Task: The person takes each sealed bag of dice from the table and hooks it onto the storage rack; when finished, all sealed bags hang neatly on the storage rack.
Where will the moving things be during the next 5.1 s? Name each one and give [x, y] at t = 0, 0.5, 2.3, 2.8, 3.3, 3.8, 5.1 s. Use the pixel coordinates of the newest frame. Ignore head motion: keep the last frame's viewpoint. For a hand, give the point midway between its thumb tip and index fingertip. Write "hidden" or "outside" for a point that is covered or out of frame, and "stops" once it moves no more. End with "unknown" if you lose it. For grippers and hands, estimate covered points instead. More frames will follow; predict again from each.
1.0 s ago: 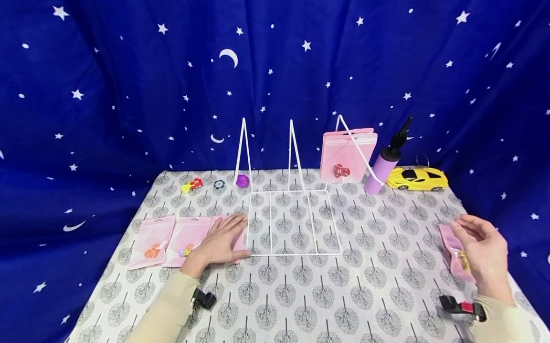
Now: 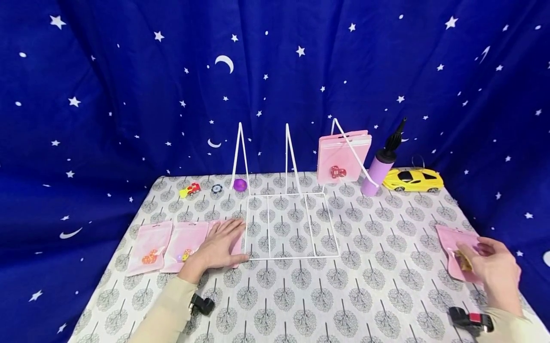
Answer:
pink sealed bag of yellow dice: [461, 253] [463, 254] hidden [448, 239] [438, 233] [410, 230] [340, 225]

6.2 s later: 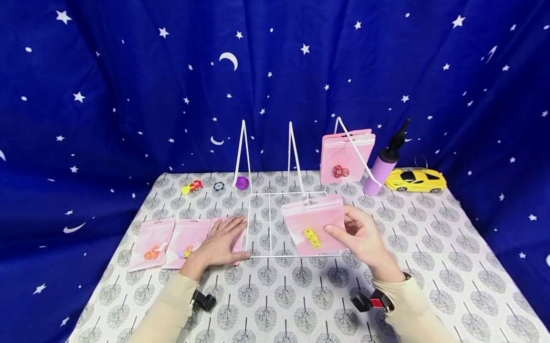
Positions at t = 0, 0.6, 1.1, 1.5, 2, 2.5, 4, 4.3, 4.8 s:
pink sealed bag of yellow dice: [315, 226] [309, 222] [306, 221] [306, 223] [306, 217] [303, 208] [296, 178] [295, 174] [293, 165]
right hand: [337, 222] [331, 218] [327, 218] [327, 219] [326, 213] [323, 203] [315, 175] [313, 171] [310, 163]

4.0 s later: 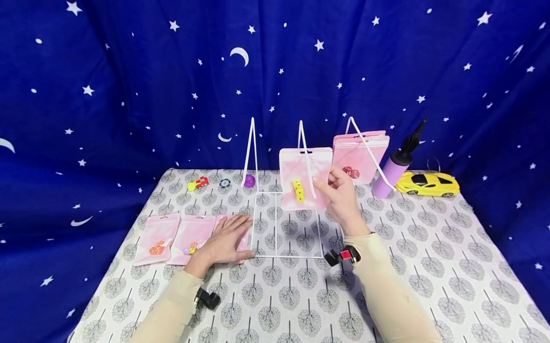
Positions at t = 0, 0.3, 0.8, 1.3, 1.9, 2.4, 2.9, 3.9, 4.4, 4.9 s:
pink sealed bag of yellow dice: [305, 178] [304, 174] [302, 165] [301, 159] [300, 157] [300, 156] stops
right hand: [325, 176] [323, 171] [320, 163] [319, 160] [320, 165] [319, 176] [319, 180] [341, 204] [349, 215] [356, 228]

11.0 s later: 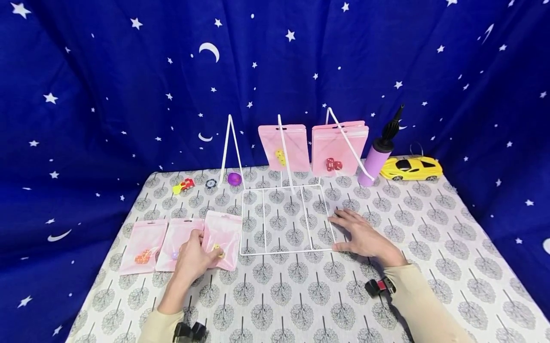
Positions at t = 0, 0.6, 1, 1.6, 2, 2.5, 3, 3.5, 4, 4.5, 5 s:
pink sealed bag of yellow dice: [222, 240] [220, 235] [228, 232] [246, 233] [258, 231] [271, 230] [283, 231] [288, 227] [290, 222] [290, 216] [290, 207]
left hand: [222, 244] [225, 241] [234, 239] [251, 240] [260, 242] [274, 240] [285, 240] [291, 236] [293, 231] [294, 225] [294, 215]

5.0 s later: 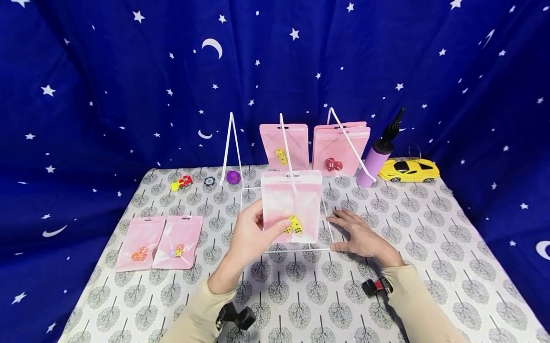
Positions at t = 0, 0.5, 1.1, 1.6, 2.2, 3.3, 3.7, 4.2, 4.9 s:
pink sealed bag of yellow dice: [291, 207] [289, 195] [286, 184] [286, 172] [284, 164] [284, 157] stops
left hand: [294, 215] [292, 202] [289, 189] [291, 177] [291, 166] [288, 173] [285, 183] [280, 193] [265, 209]

